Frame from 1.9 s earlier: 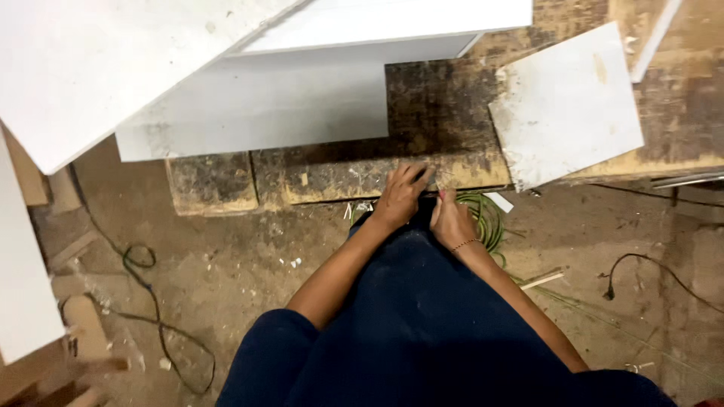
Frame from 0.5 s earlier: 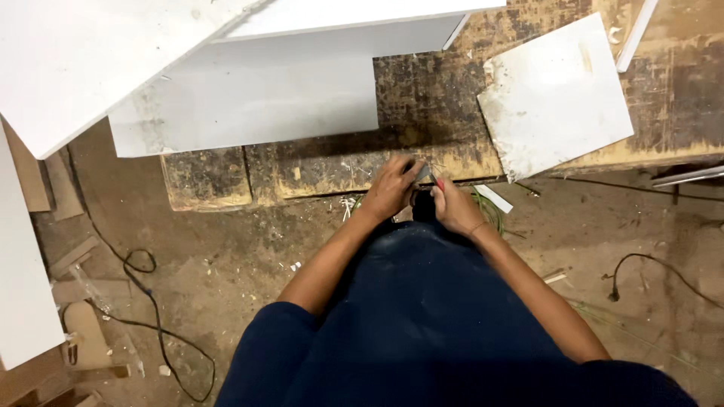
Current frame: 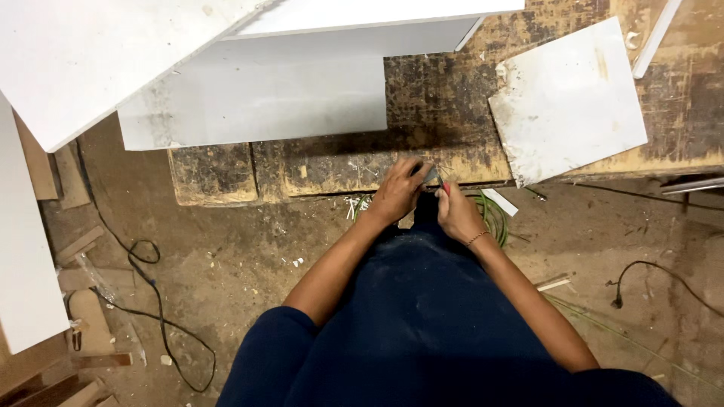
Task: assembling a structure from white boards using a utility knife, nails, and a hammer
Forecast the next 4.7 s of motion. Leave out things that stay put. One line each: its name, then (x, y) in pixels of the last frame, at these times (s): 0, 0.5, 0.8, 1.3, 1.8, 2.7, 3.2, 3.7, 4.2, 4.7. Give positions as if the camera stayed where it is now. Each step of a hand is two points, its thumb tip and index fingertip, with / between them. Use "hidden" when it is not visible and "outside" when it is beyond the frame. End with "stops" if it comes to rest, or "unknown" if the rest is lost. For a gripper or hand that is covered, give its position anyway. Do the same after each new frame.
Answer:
right hand: (438, 193)/(437, 194) (439, 194)/(438, 195) (440, 193)/(440, 197) (442, 194)/(455, 195) (439, 196)/(437, 196) (438, 192)/(444, 201) (438, 196)/(442, 199) (439, 198)/(434, 195) (438, 196)/(436, 194) (435, 190)/(446, 198)

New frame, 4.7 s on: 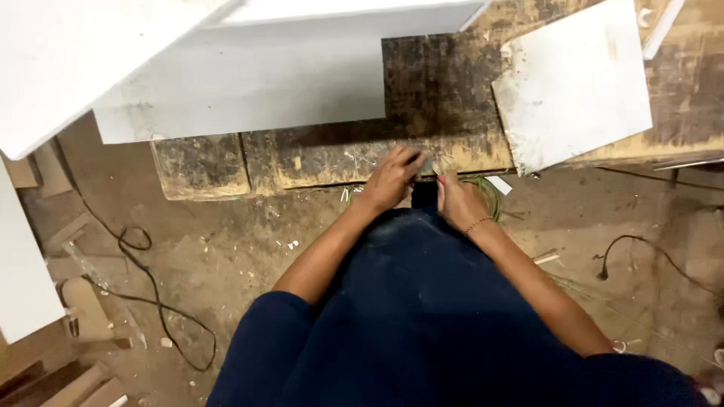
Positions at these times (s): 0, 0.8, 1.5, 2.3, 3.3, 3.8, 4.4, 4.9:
right hand: (436, 181)/(447, 187) (437, 189)/(434, 186) (435, 186)/(437, 190) (438, 188)/(435, 186) (436, 185)/(444, 187) (436, 189)/(433, 186) stops

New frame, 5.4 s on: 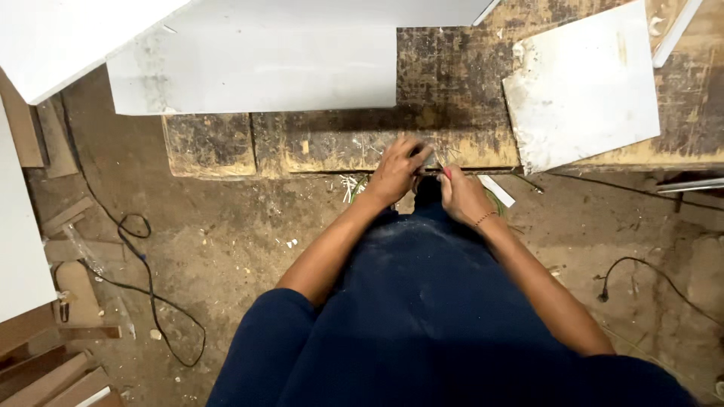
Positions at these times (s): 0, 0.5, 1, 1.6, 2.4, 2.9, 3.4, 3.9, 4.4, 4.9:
red utility knife: (447, 173) (442, 175) (442, 175) (442, 174) (494, 126) (510, 137) stops
gray strip of nails: (429, 158) (428, 160) (428, 160) (427, 160) (420, 156) (421, 159) (364, 111) (369, 77) (358, 76) (358, 76)
thin silver nail: hidden hidden hidden hidden hidden (378, 149) (378, 149) (378, 149) (378, 149) (358, 176)
left hand: (418, 173)/(433, 149) (418, 168)/(433, 148) (418, 170)/(432, 147) (416, 163)/(433, 150) (420, 169)/(430, 152) (418, 165)/(425, 158) (375, 113)/(379, 106) (373, 72)/(384, 61) (368, 144)/(369, 135) (365, 154)/(368, 154)
right hand: (439, 179)/(444, 181) (437, 179)/(433, 178) (436, 179)/(434, 178) (438, 181)/(449, 183) (482, 135)/(501, 113) (433, 164)/(433, 164) (449, 148)/(450, 149) (438, 157)/(449, 153) (436, 154)/(444, 157) (445, 155)/(447, 151)

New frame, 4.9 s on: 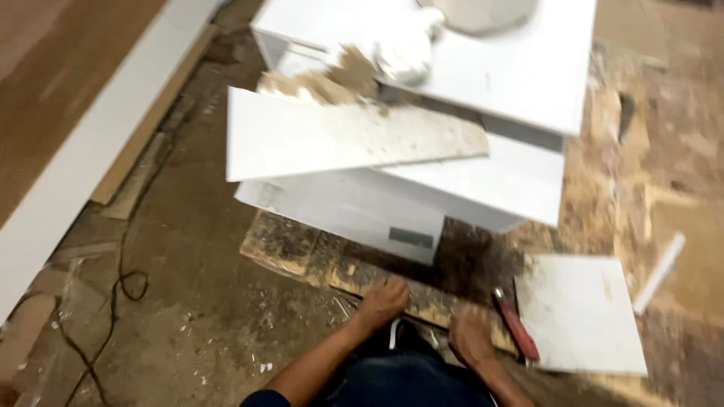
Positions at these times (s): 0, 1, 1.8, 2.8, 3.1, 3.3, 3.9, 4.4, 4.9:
thin silver nail: (388, 311) (343, 344) hidden hidden outside outside outside stops
small bunch of nails: hidden (447, 301) (214, 143) (271, 21) outside outside (335, 32) outside outside
left hand: (399, 296)/(401, 297) (347, 347)/(349, 342) (100, 313)/(106, 316) (106, 51)/(109, 53) outside outside outside outside outside
right hand: (459, 323)/(461, 320) (446, 300)/(456, 306) (204, 145)/(201, 150) outside/(349, 2) outside outside/(297, 2) (328, 22)/(333, 29) outside outside

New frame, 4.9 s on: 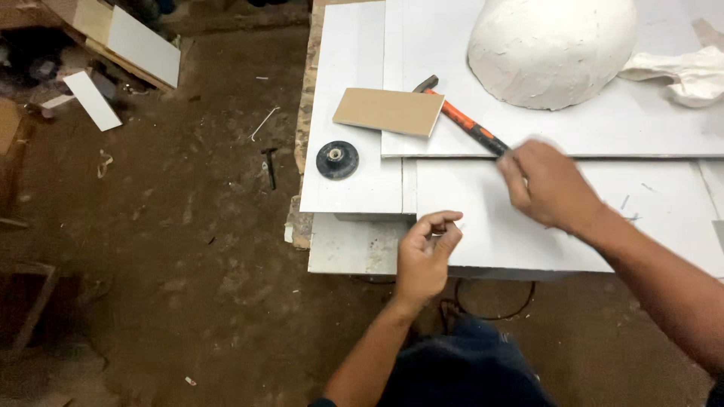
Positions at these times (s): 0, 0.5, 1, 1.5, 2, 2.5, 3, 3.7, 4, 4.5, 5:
hammer with orange and black handle: (466, 122) (472, 116) outside outside outside outside outside outside outside outside outside
thin silver nail: (459, 224) (462, 237) (623, 257) outside outside outside outside outside outside outside hidden
left hand: (457, 230)/(460, 217) (455, 231)/(461, 225) (617, 251)/(618, 251) outside outside outside outside outside outside outside outside
right hand: (504, 163)/(512, 175) (490, 137)/(494, 121) outside outside outside outside outside outside outside outside outside

